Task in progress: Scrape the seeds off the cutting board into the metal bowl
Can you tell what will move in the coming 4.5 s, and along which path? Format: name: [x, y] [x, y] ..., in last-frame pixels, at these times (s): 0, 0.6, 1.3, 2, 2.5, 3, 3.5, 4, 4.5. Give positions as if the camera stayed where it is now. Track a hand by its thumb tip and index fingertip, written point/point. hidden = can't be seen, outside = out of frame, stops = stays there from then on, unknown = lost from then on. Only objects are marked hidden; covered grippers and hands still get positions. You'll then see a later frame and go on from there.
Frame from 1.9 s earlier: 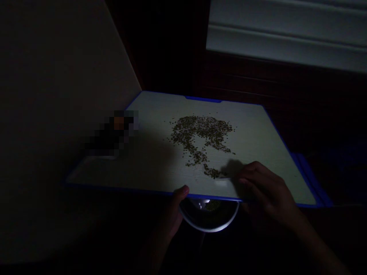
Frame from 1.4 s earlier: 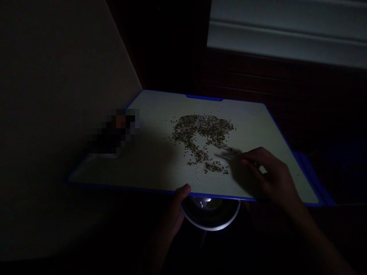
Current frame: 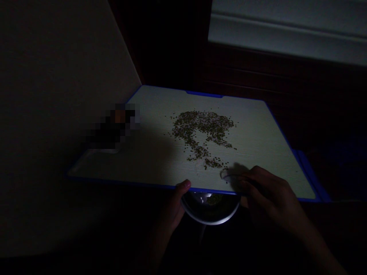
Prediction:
small clear plastic spoon: [232, 174] [226, 184] [238, 165] [234, 171] [230, 179] [228, 185] [227, 188] [236, 167] [233, 170]
right hand: [245, 184]/[237, 184] [240, 192]/[233, 193] [247, 171]/[242, 169] [244, 177]/[239, 176] [240, 185]/[235, 182] [241, 191]/[234, 188] [242, 192]/[235, 191] [246, 174]/[241, 172] [244, 177]/[238, 175]

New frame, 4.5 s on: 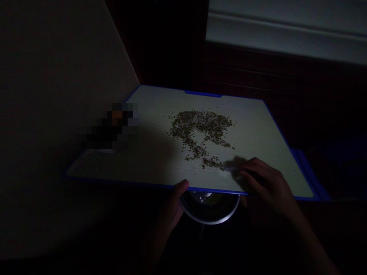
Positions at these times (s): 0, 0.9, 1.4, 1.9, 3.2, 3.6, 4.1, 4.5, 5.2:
small clear plastic spoon: [231, 169] [229, 171] [227, 177] [225, 183] [220, 168] [219, 172] [219, 179] [219, 182] [233, 161]
right hand: [242, 176]/[236, 173] [241, 177]/[233, 173] [238, 183]/[231, 180] [238, 188]/[231, 185] [230, 174]/[223, 171] [230, 179]/[223, 176] [229, 185]/[222, 180] [230, 188]/[225, 184] [243, 166]/[240, 165]

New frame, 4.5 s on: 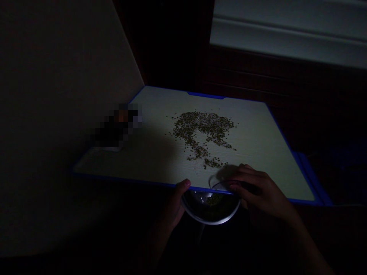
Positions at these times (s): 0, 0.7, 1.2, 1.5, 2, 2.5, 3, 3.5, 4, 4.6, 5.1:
small clear plastic spoon: [220, 183] [235, 163] [233, 165] [231, 169] [227, 174] [224, 181] [223, 183] [237, 160] [237, 161] [233, 163] [233, 165]
left hand: [190, 180]/[195, 179] [188, 181]/[194, 175] [189, 181]/[194, 175] [189, 180]/[193, 175] [189, 180]/[194, 174] [189, 180]/[194, 176] [189, 180]/[195, 179] [189, 180]/[193, 176] [189, 180]/[192, 175] [189, 180]/[194, 176] [189, 180]/[192, 172]
right hand: [231, 188]/[226, 185] [245, 168]/[241, 167] [242, 170]/[239, 171] [240, 173]/[238, 174] [236, 179]/[232, 179] [233, 184]/[228, 185] [233, 186]/[229, 187] [249, 165]/[246, 166] [244, 166]/[242, 164] [241, 170]/[238, 167] [243, 170]/[240, 171]

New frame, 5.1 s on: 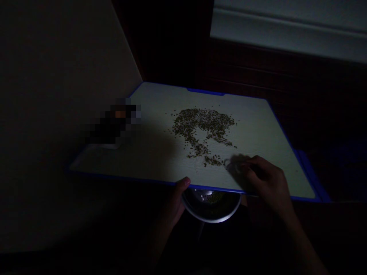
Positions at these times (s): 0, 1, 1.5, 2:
small clear plastic spoon: [234, 163] [227, 176] [226, 179] [236, 161]
right hand: [244, 168]/[241, 169] [235, 179]/[231, 181] [235, 179]/[232, 184] [247, 166]/[243, 165]

